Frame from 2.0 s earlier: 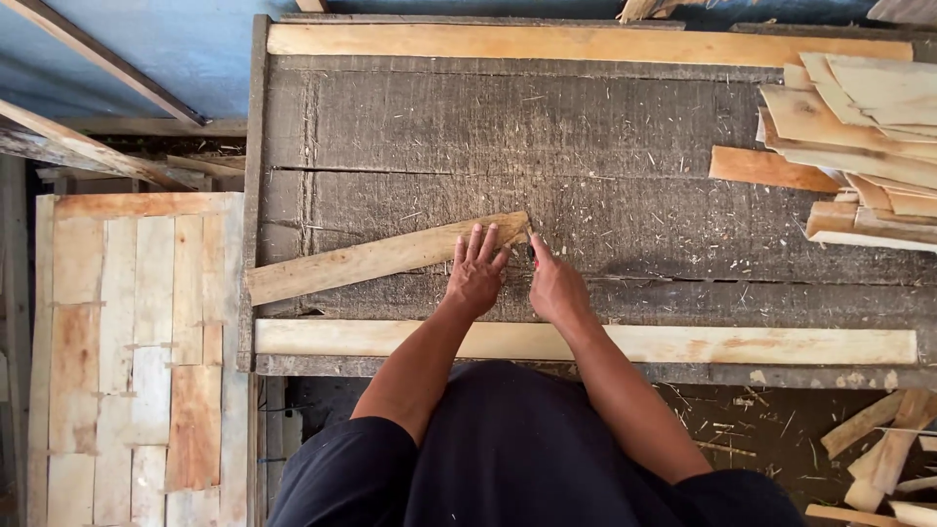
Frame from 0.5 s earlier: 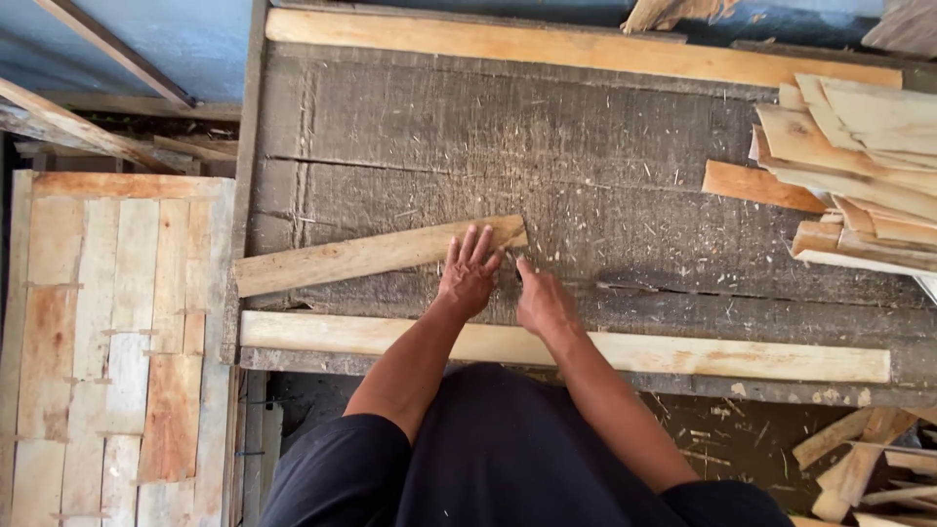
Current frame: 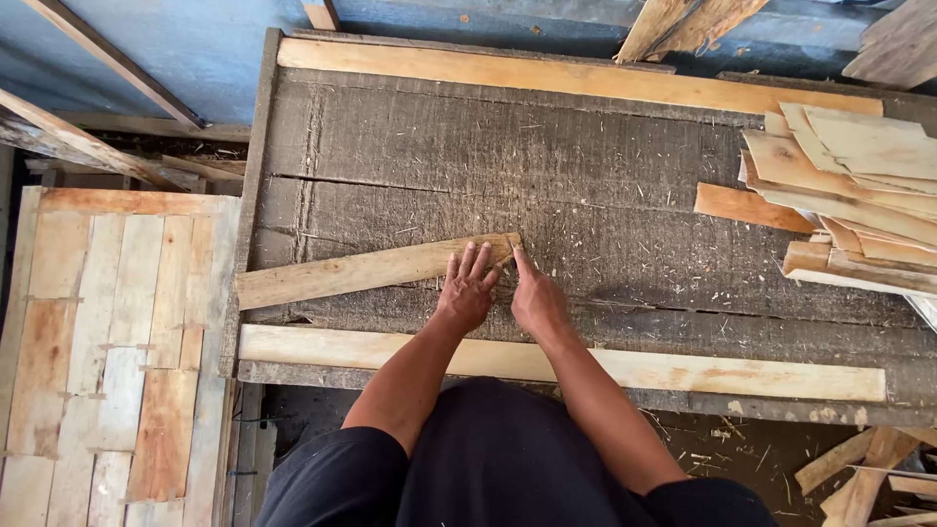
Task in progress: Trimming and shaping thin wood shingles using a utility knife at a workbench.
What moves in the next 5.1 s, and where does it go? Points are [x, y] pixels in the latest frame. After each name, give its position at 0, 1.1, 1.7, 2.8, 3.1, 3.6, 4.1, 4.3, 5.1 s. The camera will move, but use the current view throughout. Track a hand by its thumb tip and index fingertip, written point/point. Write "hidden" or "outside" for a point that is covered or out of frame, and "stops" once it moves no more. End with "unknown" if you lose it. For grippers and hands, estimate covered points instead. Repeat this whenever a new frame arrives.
long narrow wood strip: [379, 269] [379, 269] [381, 268] [382, 268] [383, 272] [384, 278] [418, 290] [427, 295] [408, 304]
red utility knife: hidden [514, 293] [511, 262] [518, 289] [520, 297] [599, 260] [605, 272] stops
left hand: [494, 299]/[498, 267] [492, 297]/[497, 267] [491, 296]/[498, 265] [493, 295]/[498, 267] [489, 296]/[499, 271] [426, 288]/[438, 248] [461, 301]/[468, 262] [467, 313]/[470, 270] [451, 298]/[460, 275]
right hand: [524, 285]/[526, 249] [529, 320]/[521, 279] [519, 277]/[520, 242] [532, 309]/[525, 270] [533, 318]/[528, 285] [591, 282]/[610, 246] [559, 251]/[552, 267] [565, 254]/[554, 265] [572, 255]/[558, 244]

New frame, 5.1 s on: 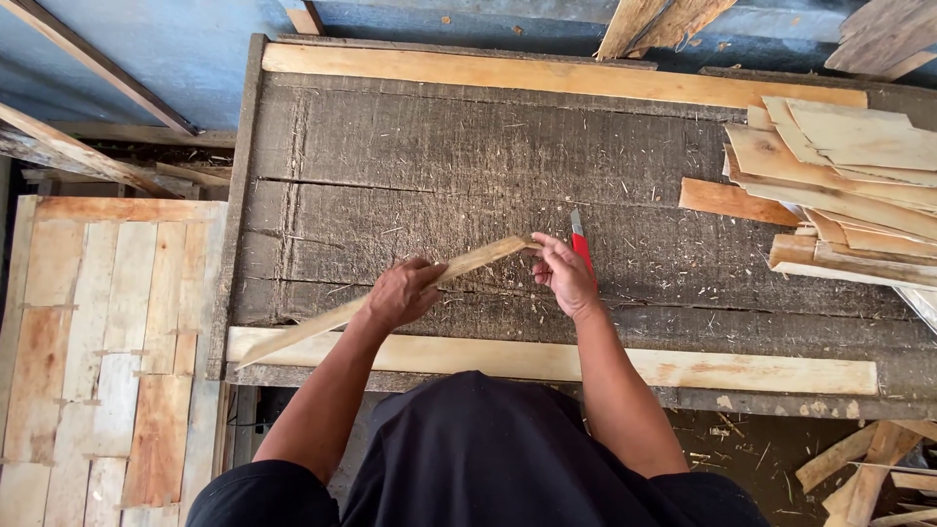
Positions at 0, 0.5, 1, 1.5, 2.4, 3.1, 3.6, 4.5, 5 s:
long narrow wood strip: [388, 294] [368, 307] [364, 298] [374, 275] stops
red utility knife: [580, 247] [580, 247] [577, 247] [562, 247] [505, 258] [505, 261] [505, 262] [501, 254] hidden
left hand: [431, 288]/[440, 265] [434, 280]/[443, 260] [425, 267]/[437, 252] [433, 278]/[434, 243] [484, 292]/[497, 262] [483, 289]/[496, 262] [481, 285]/[496, 260] [477, 294]/[493, 265] [474, 292]/[495, 262]
right hand: [550, 243]/[537, 232] [526, 254]/[531, 255] [555, 255]/[571, 230] [565, 260]/[573, 254] [515, 277]/[517, 248] [516, 263]/[510, 239] [522, 274]/[512, 255] [508, 271]/[509, 243] [511, 270]/[509, 242]

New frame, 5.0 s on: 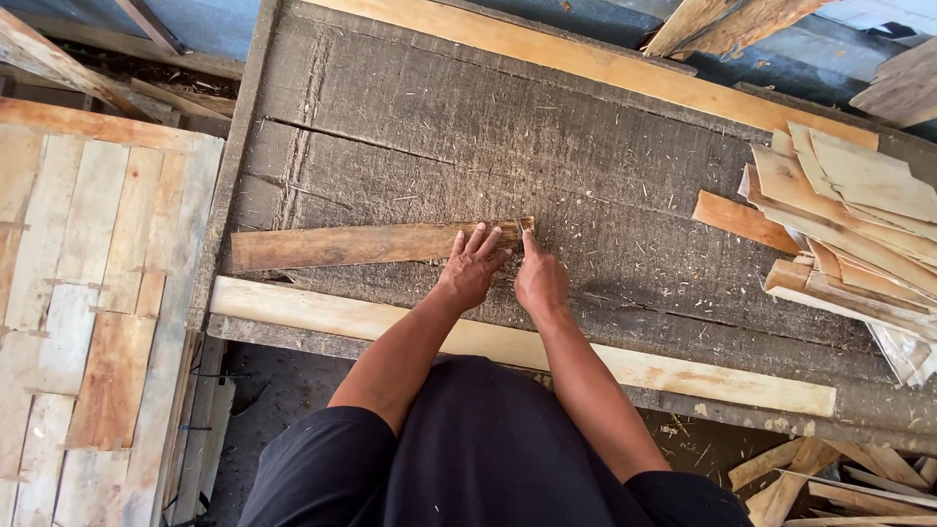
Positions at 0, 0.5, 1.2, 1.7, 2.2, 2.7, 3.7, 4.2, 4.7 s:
long narrow wood strip: [381, 243] [382, 243] [377, 245] [387, 256] [405, 262] [424, 250] [329, 188] [284, 186] [272, 153]
red utility knife: hidden hidden [594, 257] [615, 272] stops
small wood offcut: hidden hidden [533, 248] [537, 259] [688, 379] hidden hidden hidden hidden
left hand: [485, 278]/[510, 250] [490, 275]/[510, 251] [439, 262]/[464, 232] [397, 271]/[393, 226] [403, 267]/[418, 259] [435, 265]/[443, 259] [293, 302]/[297, 306] [258, 310]/[259, 302] [293, 328]/[272, 308]
right hand: [528, 261]/[529, 232] [534, 261]/[529, 235] [593, 270]/[600, 266] [531, 274]/[549, 251] [689, 386]/[702, 382] [709, 406]/[724, 412] [332, 227]/[331, 222] [303, 216]/[310, 213] [289, 195]/[298, 192]

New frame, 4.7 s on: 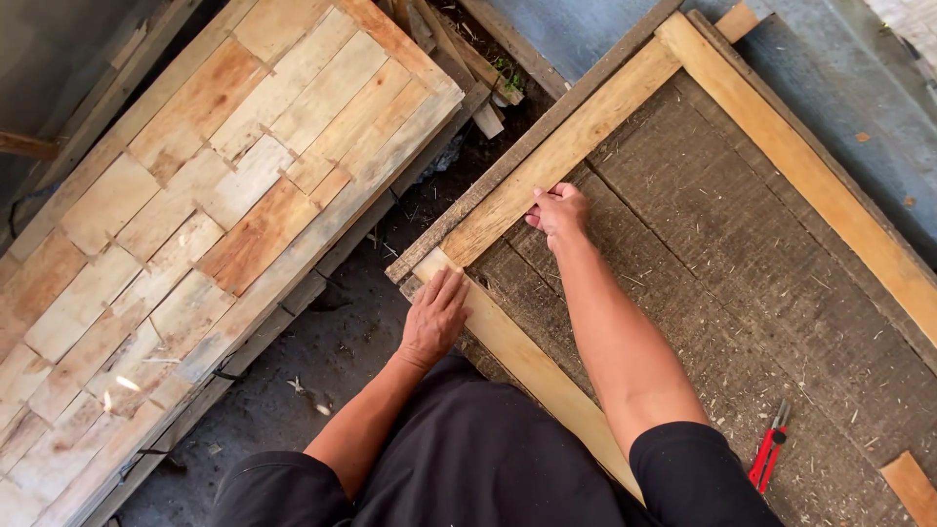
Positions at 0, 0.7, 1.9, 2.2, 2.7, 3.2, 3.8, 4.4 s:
long narrow wood strip: [561, 152] [568, 154] [575, 137] [594, 131] [594, 145] [641, 208] stops
red utility knife: [770, 448] [770, 448] [770, 448] [770, 448] [784, 399] [773, 396] [808, 456] [808, 456]
left hand: [470, 308]/[464, 279] [471, 281]/[461, 250] [470, 254]/[463, 241] [475, 248]/[467, 232] [474, 249]/[463, 234] [579, 327]/[573, 316] [664, 425]/[674, 381] [658, 432]/[669, 385]
right hand: [536, 189]/[542, 190] [550, 177]/[560, 187] [649, 103]/[644, 61] [617, 154]/[639, 122] [737, 388]/[792, 389] [773, 413]/[787, 413] outside outside

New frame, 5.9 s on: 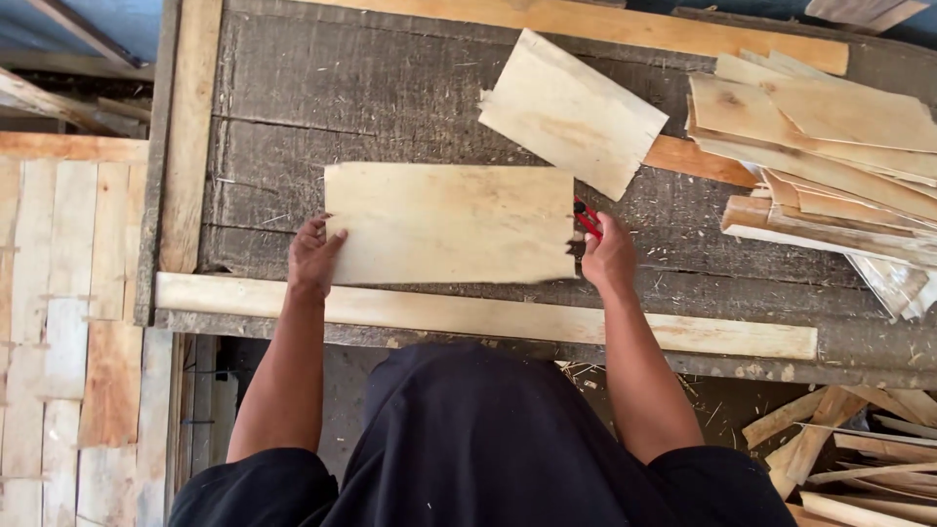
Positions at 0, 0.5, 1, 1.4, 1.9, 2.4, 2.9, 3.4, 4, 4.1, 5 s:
red utility knife: [589, 221] [579, 218] [636, 233] [646, 254] stops
long pale veneer sheet with jagged end: [449, 224] [427, 215] [429, 210] [431, 210] [431, 210] [430, 206] [426, 197] [419, 202] stops
short pale veneer sheet with knot: [572, 113] [572, 113] [572, 113] [572, 113] [574, 118] [567, 107] [565, 124] [483, 206] [480, 202] stops
left hand: [344, 232]/[336, 212] [319, 235]/[313, 216] [301, 224]/[296, 207] [301, 256]/[298, 248] [326, 263]/[314, 261] [415, 267]/[406, 230] [411, 252]/[407, 220] [437, 244]/[430, 226] stops
right hand: [590, 234]/[600, 213] [587, 235]/[601, 220] [632, 250]/[641, 247] [556, 241]/[564, 217] [615, 196]/[625, 192] [623, 181]/[635, 170] [635, 193]/[637, 198] [515, 281]/[518, 279] [499, 294]/[528, 260] [505, 290]/[529, 259] [506, 287]/[530, 256]

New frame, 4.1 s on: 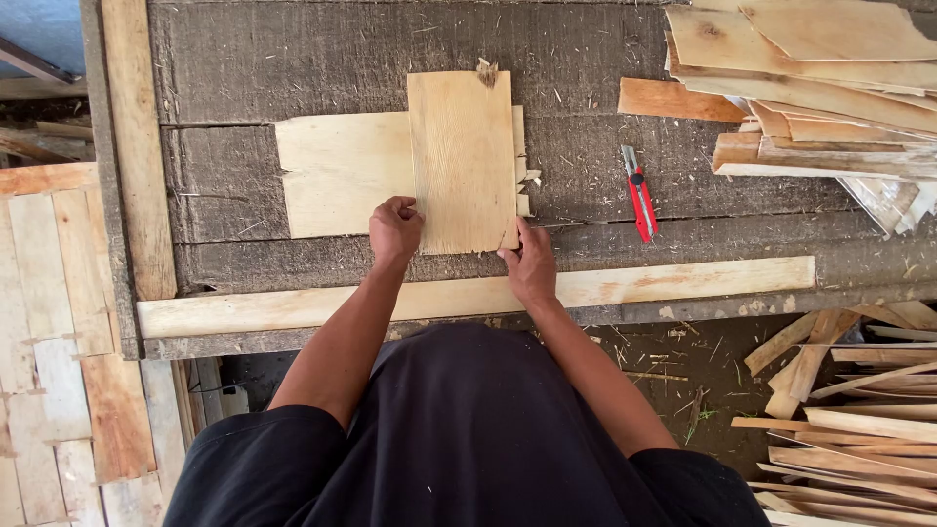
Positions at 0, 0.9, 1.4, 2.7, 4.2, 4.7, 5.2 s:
red utility knife: [638, 195] [638, 195] [638, 195] [578, 163] [538, 197] [537, 196] [584, 196]
left hand: [422, 218]/[413, 204] [424, 217]/[412, 203] [502, 212]/[507, 152] [504, 218]/[499, 142] [508, 220]/[506, 146] stops
right hand: [500, 254]/[521, 219] [502, 251]/[522, 216] [501, 250]/[520, 213] [569, 190]/[582, 157] [500, 255]/[517, 205] [501, 254]/[517, 204] [560, 215]/[561, 199]

